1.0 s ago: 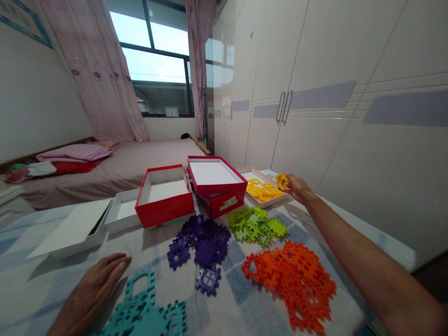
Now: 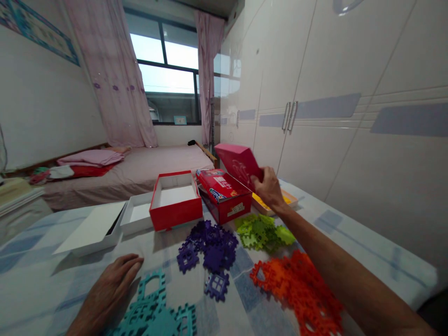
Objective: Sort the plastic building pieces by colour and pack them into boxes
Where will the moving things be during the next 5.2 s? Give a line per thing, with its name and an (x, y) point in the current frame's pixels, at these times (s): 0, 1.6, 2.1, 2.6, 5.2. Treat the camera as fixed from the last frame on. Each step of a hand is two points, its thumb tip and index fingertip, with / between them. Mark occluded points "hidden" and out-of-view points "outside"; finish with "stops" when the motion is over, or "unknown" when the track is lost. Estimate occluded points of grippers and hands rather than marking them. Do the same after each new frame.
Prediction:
magenta lid with white flower: (239, 165) (267, 187) (268, 186) (279, 183) (283, 184)
right hand: (253, 176)/(256, 172) (284, 194)/(286, 198) (256, 202)/(256, 188) (269, 196)/(272, 183) (300, 191)/(298, 193)

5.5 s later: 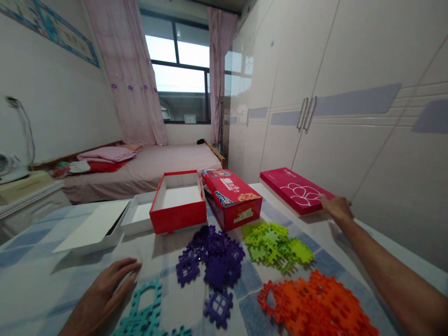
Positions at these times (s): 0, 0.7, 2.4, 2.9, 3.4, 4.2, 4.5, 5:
magenta lid with white flower: (302, 192) (322, 206) stops
red printed box with hinged lid: (232, 199) (231, 196) (269, 199) stops
bunch of lime green pieces: (272, 245) (272, 245) (272, 245) (265, 242) (262, 241) (256, 240) (263, 228) (281, 188)

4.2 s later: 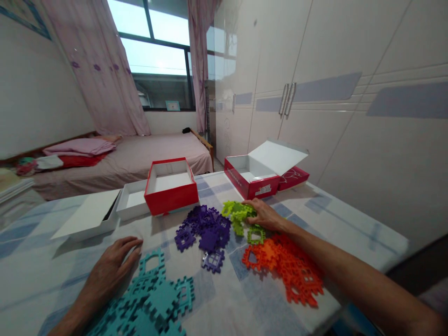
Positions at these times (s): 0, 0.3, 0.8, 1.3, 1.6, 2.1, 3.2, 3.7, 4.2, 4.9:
bunch of lime green pieces: (242, 213) (248, 202) (263, 168) (247, 177) (247, 177) (247, 177) (247, 177) hidden hidden hidden
bunch of lime green pieces: (271, 222) (271, 222) (271, 222) (270, 225) (264, 216) (259, 166) hidden hidden hidden hidden
lime green frame pieces: hidden (257, 234) (257, 234) (257, 234) (257, 234) (257, 234) (257, 207) hidden hidden hidden
lime green square piece: hidden (231, 208) (231, 208) (231, 208) (231, 208) (231, 208) (231, 208) (231, 208) (233, 203) (255, 176)
right hand: (247, 221)/(242, 204) (254, 207)/(247, 197) (260, 160)/(262, 159) (275, 231)/(271, 217) (270, 214)/(269, 208) (257, 165)/(264, 159) (257, 207)/(258, 204) (240, 202)/(231, 188) (240, 209)/(234, 206) (257, 170)/(263, 161)

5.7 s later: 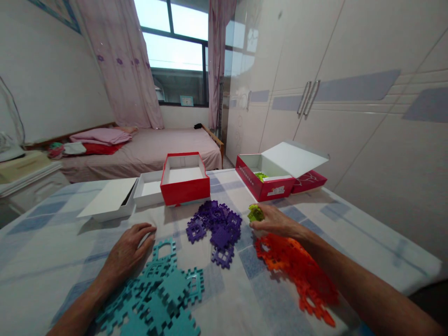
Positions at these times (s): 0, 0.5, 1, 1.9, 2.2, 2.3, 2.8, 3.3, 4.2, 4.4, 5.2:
red box with white interior: (185, 179) (185, 179) (185, 179) (185, 179) (185, 179) (185, 179) (185, 179) (185, 179) (188, 165) (229, 151) (352, 223)
small stack of lime green pieces: (255, 214) (264, 174) (264, 174) hidden hidden hidden hidden hidden hidden hidden hidden
right hand: (254, 223)/(253, 219) (283, 158)/(296, 155) unknown

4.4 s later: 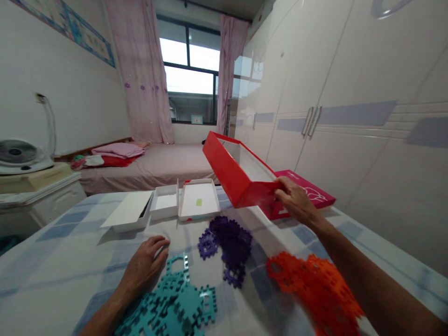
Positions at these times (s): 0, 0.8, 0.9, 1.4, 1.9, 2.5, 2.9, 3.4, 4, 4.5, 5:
red box with white interior: (242, 171) (365, 247) (402, 269) (386, 256) (376, 250) stops
large bunch of orange pieces: (323, 291) (323, 291) (323, 291) (323, 291) (323, 291) (318, 282) (320, 269) (337, 261) (389, 255) stops

